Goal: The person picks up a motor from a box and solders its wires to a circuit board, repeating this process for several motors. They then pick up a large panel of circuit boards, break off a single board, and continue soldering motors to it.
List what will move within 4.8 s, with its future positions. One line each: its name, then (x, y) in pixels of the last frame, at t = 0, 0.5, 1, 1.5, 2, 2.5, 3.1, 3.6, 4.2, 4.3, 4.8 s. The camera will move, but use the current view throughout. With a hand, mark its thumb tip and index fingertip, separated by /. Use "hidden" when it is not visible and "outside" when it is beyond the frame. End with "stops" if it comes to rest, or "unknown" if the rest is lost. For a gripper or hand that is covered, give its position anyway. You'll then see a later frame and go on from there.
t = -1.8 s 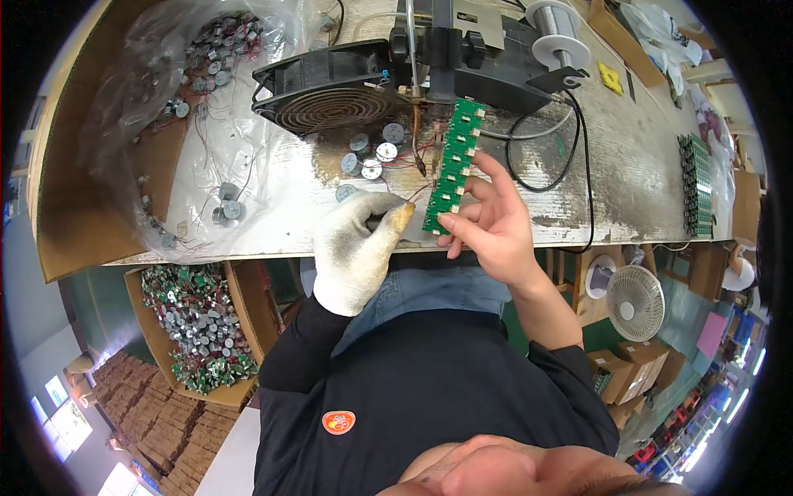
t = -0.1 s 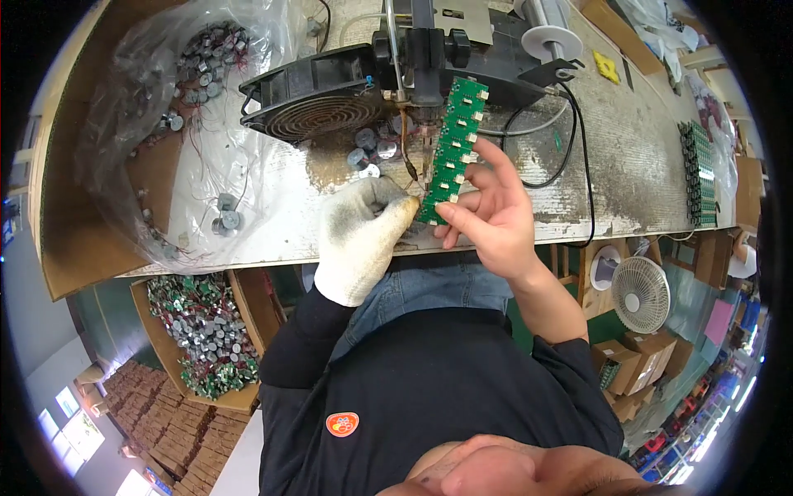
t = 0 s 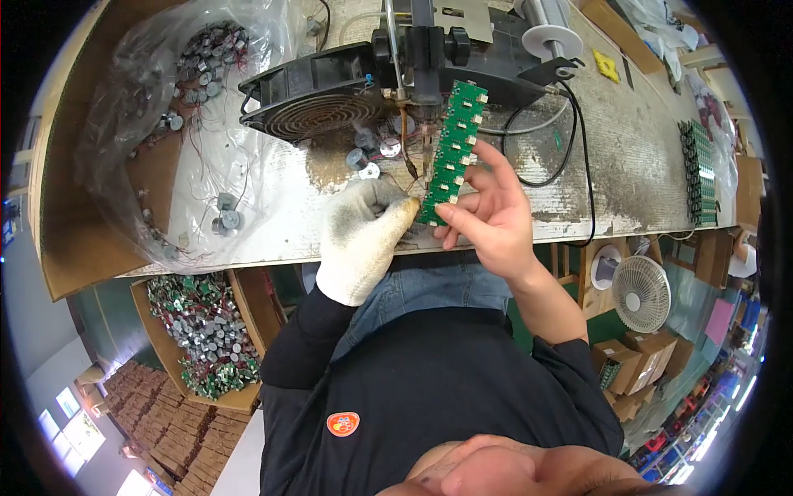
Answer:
green circuit board strip with wired motors: (452, 154) (454, 154) (453, 154) (456, 158) (469, 149) (466, 145) (464, 146) (455, 143) (459, 138) (461, 137) (461, 132)
small round motor with wires: (369, 172) (371, 172) (370, 170) (373, 171) (352, 172) (351, 169) (348, 171) (342, 175) (345, 176) (346, 175) (352, 173)
small round motor with wires: (230, 219) (230, 219) (230, 219) (230, 219) (230, 219) (224, 223) (217, 228) (332, 206) hidden hidden hidden
left hand: (408, 203)/(410, 211) (409, 204)/(410, 212) (416, 202)/(413, 207) (418, 204)/(416, 211) (351, 228)/(326, 196) (258, 186)/(242, 172) (295, 201)/(291, 189) (401, 216)/(398, 210) (412, 209)/(416, 212) (411, 207)/(414, 210) (410, 206)/(413, 205)

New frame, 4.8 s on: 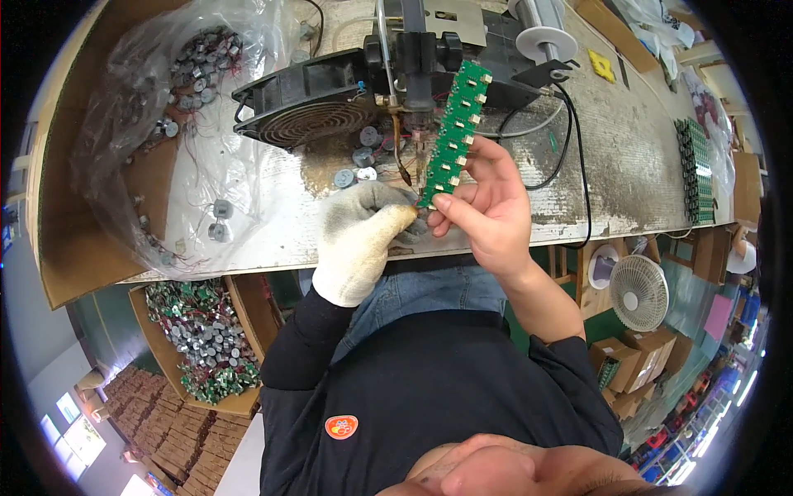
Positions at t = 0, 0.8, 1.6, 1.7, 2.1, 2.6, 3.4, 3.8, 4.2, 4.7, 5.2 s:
green circuit board strip with wired motors: (455, 135) (456, 141) (454, 144) (456, 150) (463, 174) (554, 252) (517, 140) (534, 140) (534, 141) (548, 139) (547, 138)
small round motor with wires: (344, 179) (343, 178) (342, 178) (347, 180) (364, 188) hidden hidden hidden hidden hidden hidden
left hand: (404, 211)/(407, 210) (402, 209)/(407, 210) (399, 206)/(405, 208) (398, 207)/(404, 209) (415, 269)/(388, 223) (533, 247)/(550, 220) (532, 156)/(546, 149) (548, 161)/(551, 142) (546, 157)/(549, 143) (549, 155)/(551, 135) (529, 148)/(534, 135)

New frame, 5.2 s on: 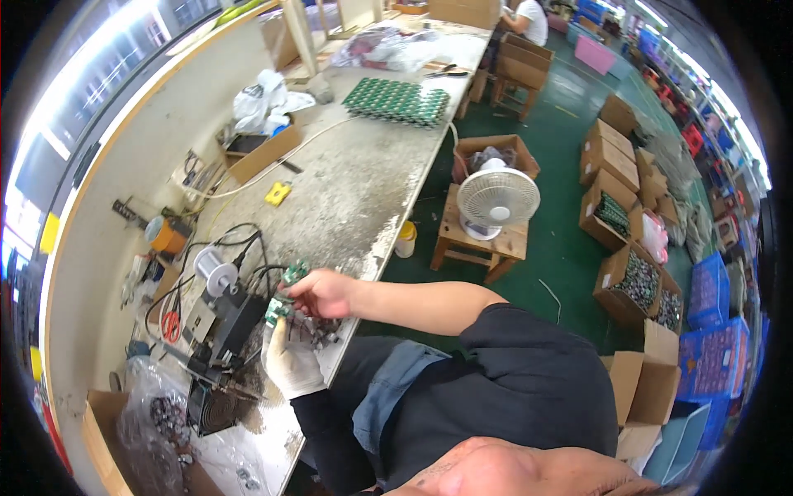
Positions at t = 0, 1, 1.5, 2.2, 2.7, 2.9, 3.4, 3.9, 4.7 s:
green circuit board strip with wired motors: (284, 298) (296, 300) outside hidden hidden hidden hidden hidden hidden
large green circuit board panel: (396, 100) (396, 100) (396, 100) (396, 100) (396, 100) (396, 100) (396, 100) (389, 101) (327, 107)
left hand: (277, 322)/(278, 309) (316, 308)/(306, 292) outside (332, 476)/(324, 472) (327, 445)/(332, 444) (330, 452)/(338, 452) (263, 468)/(263, 472) (258, 467)/(258, 473) (340, 459)/(341, 403)
right hand: (283, 289)/(278, 289) (319, 334)/(291, 269) (304, 288)/(289, 287) (297, 265)/(303, 264) (239, 164)/(245, 133) (235, 164)/(245, 136) (342, 135)/(353, 114) (392, 117)/(406, 99) (359, 62)/(362, 74)

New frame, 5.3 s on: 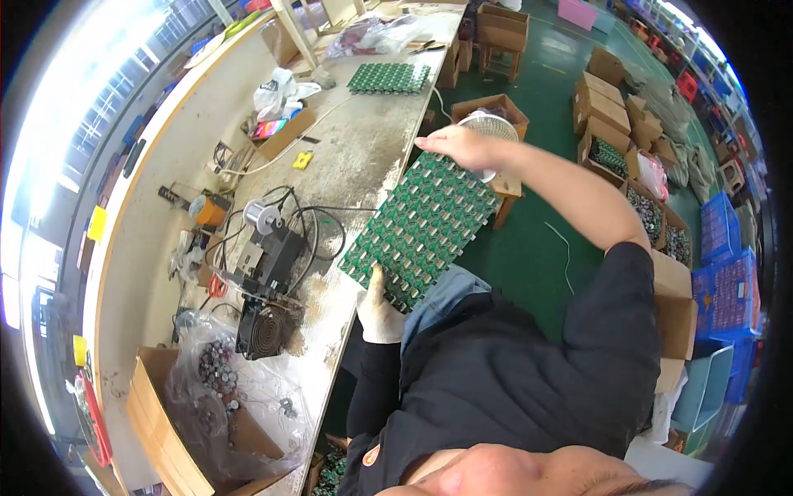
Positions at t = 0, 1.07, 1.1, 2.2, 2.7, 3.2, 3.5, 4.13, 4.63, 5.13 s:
large green circuit board panel: (420, 229) (393, 179) (395, 181) (392, 200) (386, 208) (376, 185) (373, 184) (381, 195) (374, 192) (379, 182)
green circuit board strip: hidden (372, 126) (373, 129) (308, 144) stops
green circuit board strip: hidden hidden hidden hidden (368, 173) (341, 166) (341, 166) (341, 166) (341, 166) hidden
green circuit board strip: hidden hidden hidden hidden hidden hidden hidden (373, 155) (352, 142) (352, 142)
left hand: (379, 270)/(387, 254) (370, 176)/(375, 178) (369, 178)/(374, 180) (368, 183)/(379, 193) (367, 191)/(373, 203) (352, 171)/(352, 182) (356, 171)/(356, 182) (362, 187)/(367, 193) (350, 182)/(352, 191) (349, 187)/(358, 197)
right hand: (416, 141)/(417, 151) (364, 152)/(367, 166) (362, 154)/(366, 167) (360, 178)/(371, 191) (345, 165)/(361, 169) (357, 177)/(365, 185) (356, 173)/(366, 182) (346, 147)/(357, 158) (354, 187)/(367, 196) (349, 174)/(351, 189)

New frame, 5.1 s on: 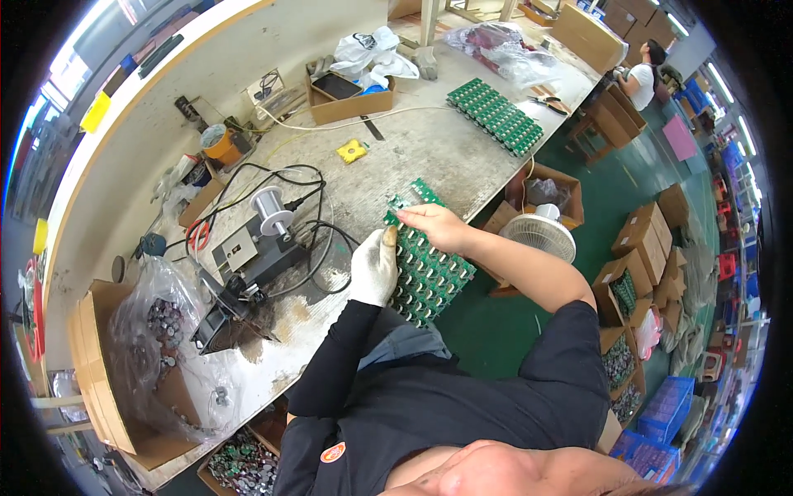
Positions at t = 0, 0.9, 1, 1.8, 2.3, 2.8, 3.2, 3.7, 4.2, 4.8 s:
large green circuit board panel: (429, 273) (418, 279) (419, 280) (414, 273) (427, 261) (414, 251) (405, 257) (408, 248) (415, 254) (405, 257)
left hand: (392, 233)/(394, 243) (381, 220)/(381, 229) (383, 219)/(383, 228) (381, 222)/(387, 239) (400, 216)/(375, 204) (384, 218)/(390, 229) (362, 220)/(394, 233) (370, 224)/(392, 225) (376, 223)/(398, 241) (372, 226)/(394, 234)
right hand: (400, 214)/(392, 224) (388, 229)/(393, 241) (390, 229)/(393, 241) (397, 180)/(402, 189) (404, 218)/(401, 227) (411, 203)/(400, 209) (408, 187)/(405, 199) (400, 204)/(396, 220) (412, 204)/(396, 211) (415, 185)/(407, 195)

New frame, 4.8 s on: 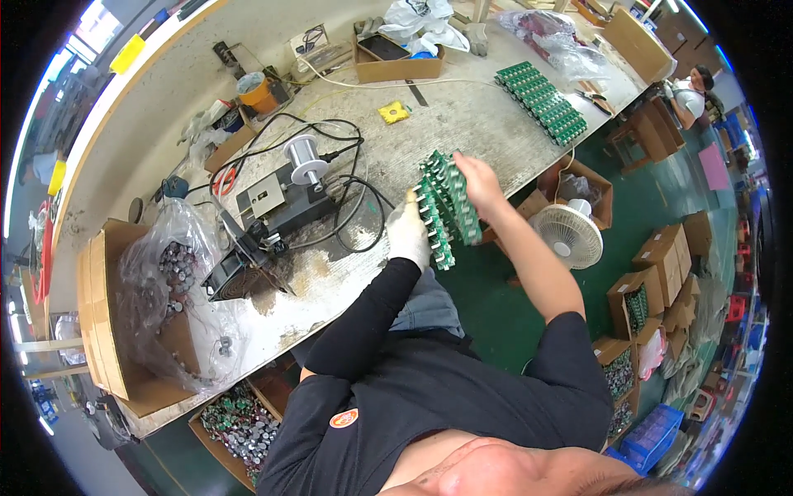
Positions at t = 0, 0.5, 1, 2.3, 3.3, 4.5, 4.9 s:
green circuit board strip: hidden (434, 250) (421, 249) (380, 252) (357, 287) (332, 314) (331, 314)
left hand: (405, 190)/(426, 201) (420, 217)/(436, 223) (295, 347)/(308, 346) (217, 371)/(214, 371) (267, 326)/(266, 317) (300, 303)/(307, 302) unknown
right hand: (453, 154)/(443, 164) (450, 251)/(429, 232) (418, 236)/(420, 232) (377, 237)/(375, 236) (352, 279)/(353, 261) (332, 311)/(327, 296) (331, 311)/(327, 296)

